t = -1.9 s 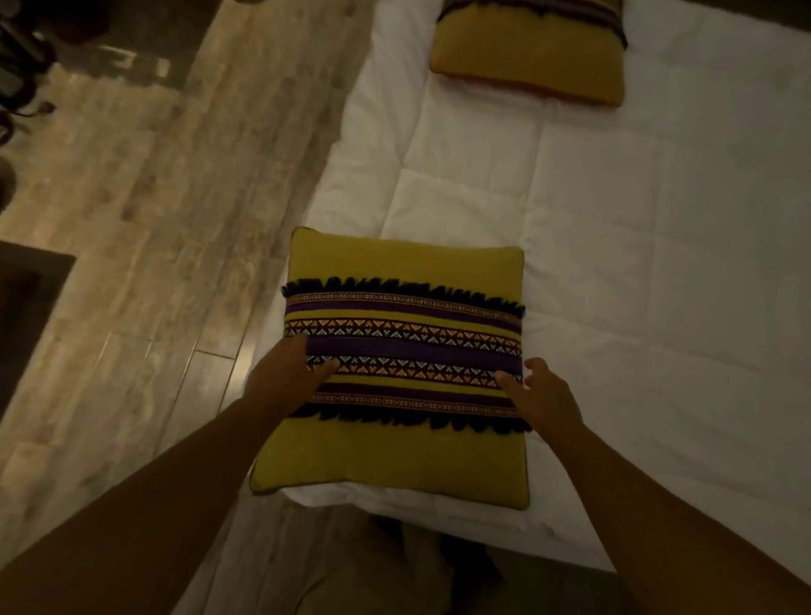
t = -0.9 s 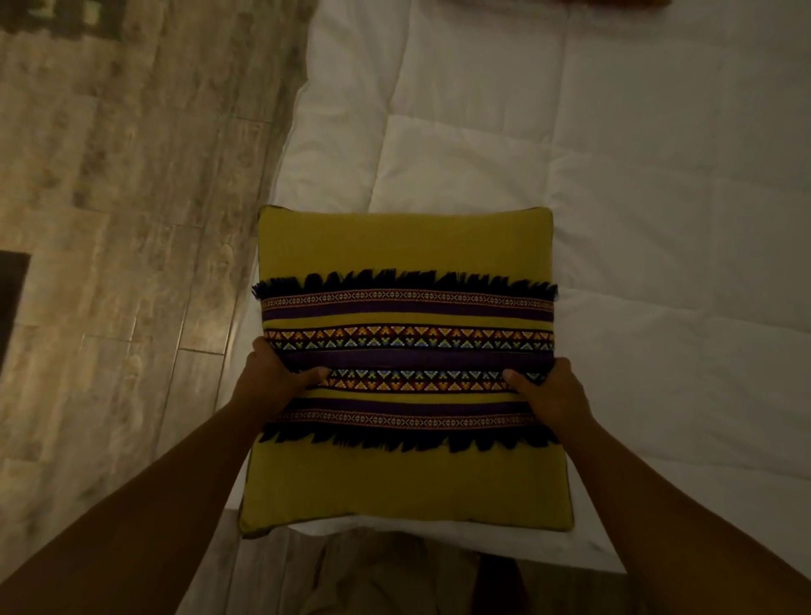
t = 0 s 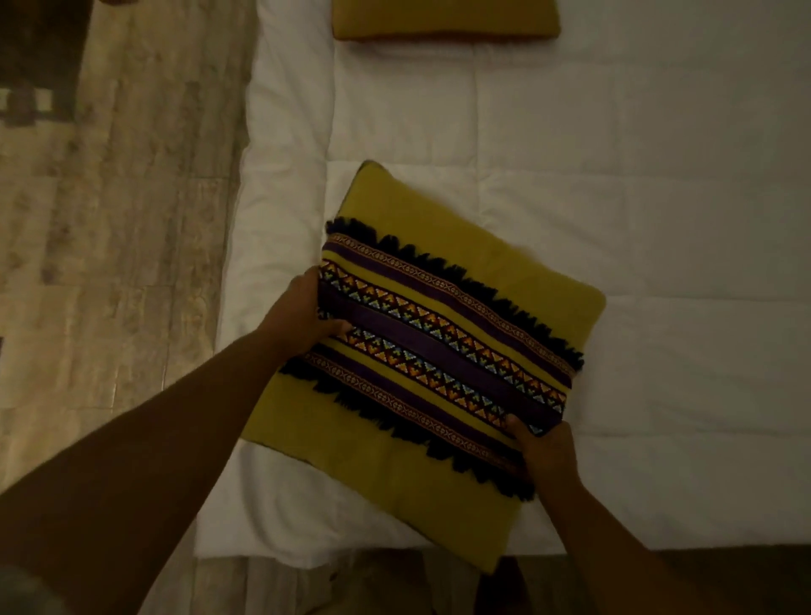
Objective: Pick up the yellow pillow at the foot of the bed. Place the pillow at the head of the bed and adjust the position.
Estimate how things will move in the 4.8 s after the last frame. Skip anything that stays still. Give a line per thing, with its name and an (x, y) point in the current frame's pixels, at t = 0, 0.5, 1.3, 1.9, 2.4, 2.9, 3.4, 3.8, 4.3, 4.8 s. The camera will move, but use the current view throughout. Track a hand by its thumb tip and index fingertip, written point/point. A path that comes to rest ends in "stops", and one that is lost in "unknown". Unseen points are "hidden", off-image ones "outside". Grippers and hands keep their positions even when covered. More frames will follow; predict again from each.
greenish-yellow pillow with patterned stripe: (433, 354) (453, 333) (443, 322) (440, 331) (445, 332) (446, 349) (447, 349) (465, 325) (733, 249) outside
left hand: (351, 328)/(330, 274) (402, 264)/(403, 206) (383, 292)/(349, 255) (366, 354)/(309, 356) (364, 338)/(316, 330) (366, 329)/(322, 317) (364, 336)/(335, 330) (370, 308)/(340, 284) (566, 156)/(497, 94) outside
right hand: (506, 416)/(529, 410) (480, 425)/(505, 442) (549, 362)/(596, 356) (522, 289)/(559, 262) (527, 294)/(559, 291) (537, 344)/(567, 347) (544, 338)/(553, 335) (589, 321)/(594, 305) outside unknown

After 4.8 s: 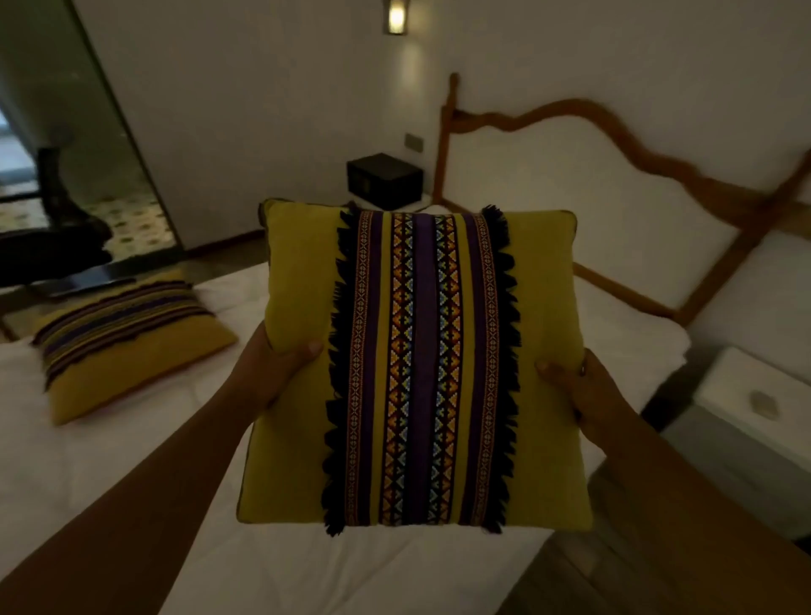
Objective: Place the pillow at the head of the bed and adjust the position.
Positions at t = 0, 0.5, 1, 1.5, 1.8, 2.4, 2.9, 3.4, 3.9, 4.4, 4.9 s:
greenish-yellow pillow with patterned stripe: (423, 365) (644, 351) (713, 329) (717, 262) (724, 255) (731, 247) (677, 245) (643, 251) (643, 247) (639, 258) (638, 258)
left hand: (320, 344)/(297, 318) (551, 307)/(517, 277) (621, 285)/(597, 259) (640, 231)/(620, 215) (655, 225)/(637, 210) (686, 222)/(661, 214) (636, 225)/(619, 224) (603, 240)/(596, 236) (610, 241)/(603, 233) (606, 250)/(596, 242) (594, 256)/(589, 253)
right hand: (537, 360)/(551, 346) (783, 373)/(788, 356) outside outside outside (799, 263)/(793, 270) (730, 266)/(736, 272) (685, 281)/(693, 284) (675, 284)/(688, 278) (672, 294)/(683, 291) (667, 291)/(675, 299)

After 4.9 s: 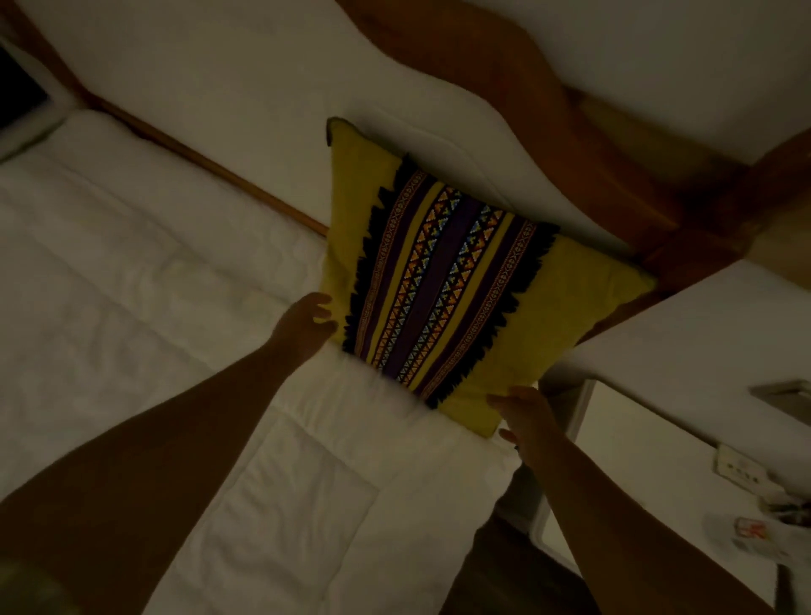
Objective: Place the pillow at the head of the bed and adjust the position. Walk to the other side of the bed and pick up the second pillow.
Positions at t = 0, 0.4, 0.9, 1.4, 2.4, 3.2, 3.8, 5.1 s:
left hand: (334, 326)/(329, 306) (299, 479)/(288, 448) outside unknown
right hand: (485, 395)/(505, 387) (379, 453)/(394, 421) outside outside unknown

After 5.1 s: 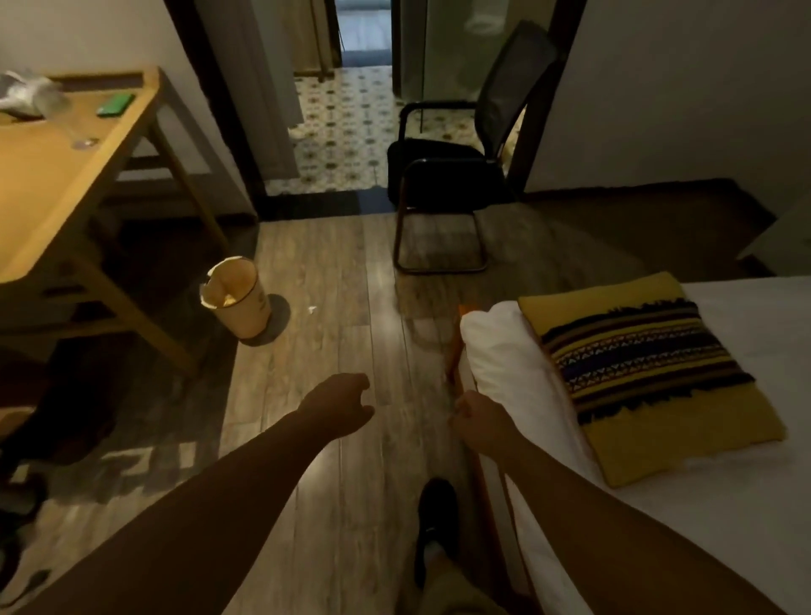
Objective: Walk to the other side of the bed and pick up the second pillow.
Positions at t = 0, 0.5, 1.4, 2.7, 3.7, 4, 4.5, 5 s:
mustard-yellow pillow with patterned stripe: (644, 365) (644, 365) (644, 365) (644, 365) (644, 365) (644, 360) (645, 363) (662, 374)
left hand: (374, 407)/(366, 382) (407, 248)/(402, 238) (499, 137)/(499, 141) (725, 245)/(745, 264) (708, 336)/(733, 359) (713, 340)/(723, 370) (702, 351)/(732, 371) (709, 351)/(736, 360)
right hand: (453, 419)/(458, 410) (470, 257)/(473, 260) (538, 178)/(546, 186) (681, 274)/(675, 293) (606, 356)/(582, 374) (597, 369)/(564, 388) (604, 370)/(575, 387) (636, 394)/(617, 416)

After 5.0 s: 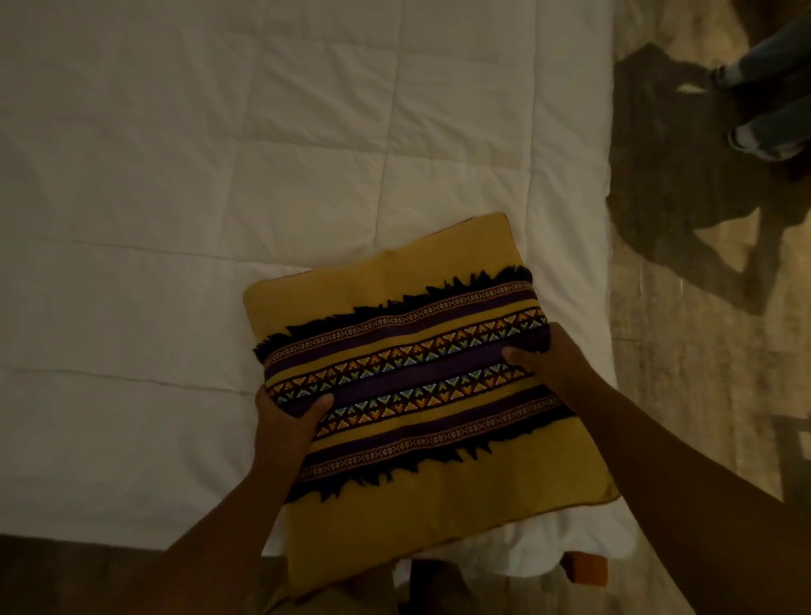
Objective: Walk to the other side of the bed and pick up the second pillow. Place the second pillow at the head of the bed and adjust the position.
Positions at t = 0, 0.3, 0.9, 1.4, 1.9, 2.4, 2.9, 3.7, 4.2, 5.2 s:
mustard-yellow pillow with patterned stripe: (418, 379) (409, 349) (407, 359) (411, 356) (418, 353) (417, 355) (392, 359) outside hidden hidden
left hand: (334, 396)/(275, 380) (343, 395)/(294, 385) (361, 421)/(315, 424) (292, 356)/(236, 339) (347, 305)/(321, 271) (355, 301)/(327, 282) (297, 317)/(264, 306) outside unknown
right hand: (502, 352)/(518, 336) (479, 288)/(498, 262) (458, 284)/(479, 258) (490, 335)/(516, 310) (494, 405)/(540, 402) (493, 398)/(517, 407) (516, 355)/(537, 342) outside unknown

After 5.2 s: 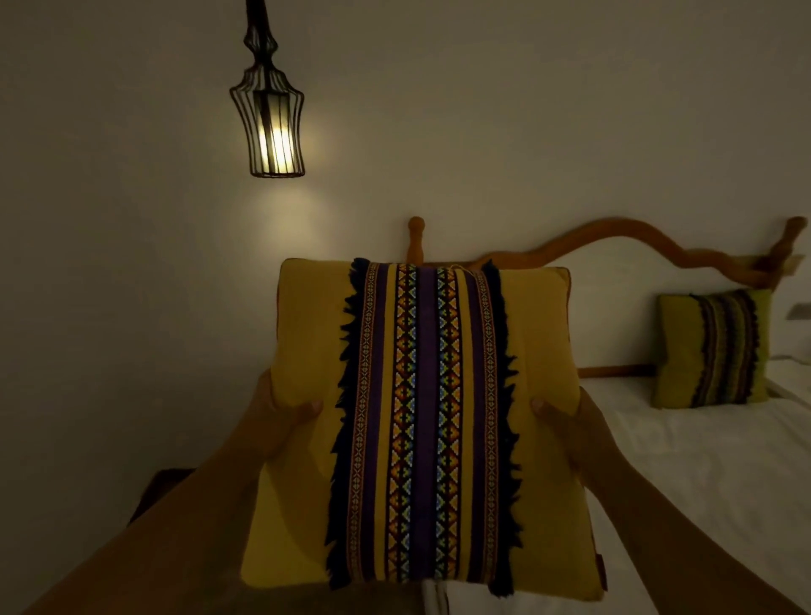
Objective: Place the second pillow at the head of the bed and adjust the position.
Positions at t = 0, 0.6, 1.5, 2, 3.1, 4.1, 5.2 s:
mustard-yellow pillow with patterned stripe: (426, 422) (444, 349) (491, 315) (506, 337) (527, 365) stops
left hand: (324, 398)/(285, 364) (381, 329)/(357, 321) (438, 292)/(419, 289) (454, 333)/(443, 323) (482, 369)/(464, 366) (490, 354)/(483, 347) (504, 349)/(500, 338)
right hand: (534, 399)/(546, 382) (521, 336)/(532, 327) (549, 309)/(559, 309) (556, 338)/(560, 331) (567, 368)/(572, 362) (554, 356)/(559, 349) (566, 359)/(576, 348)

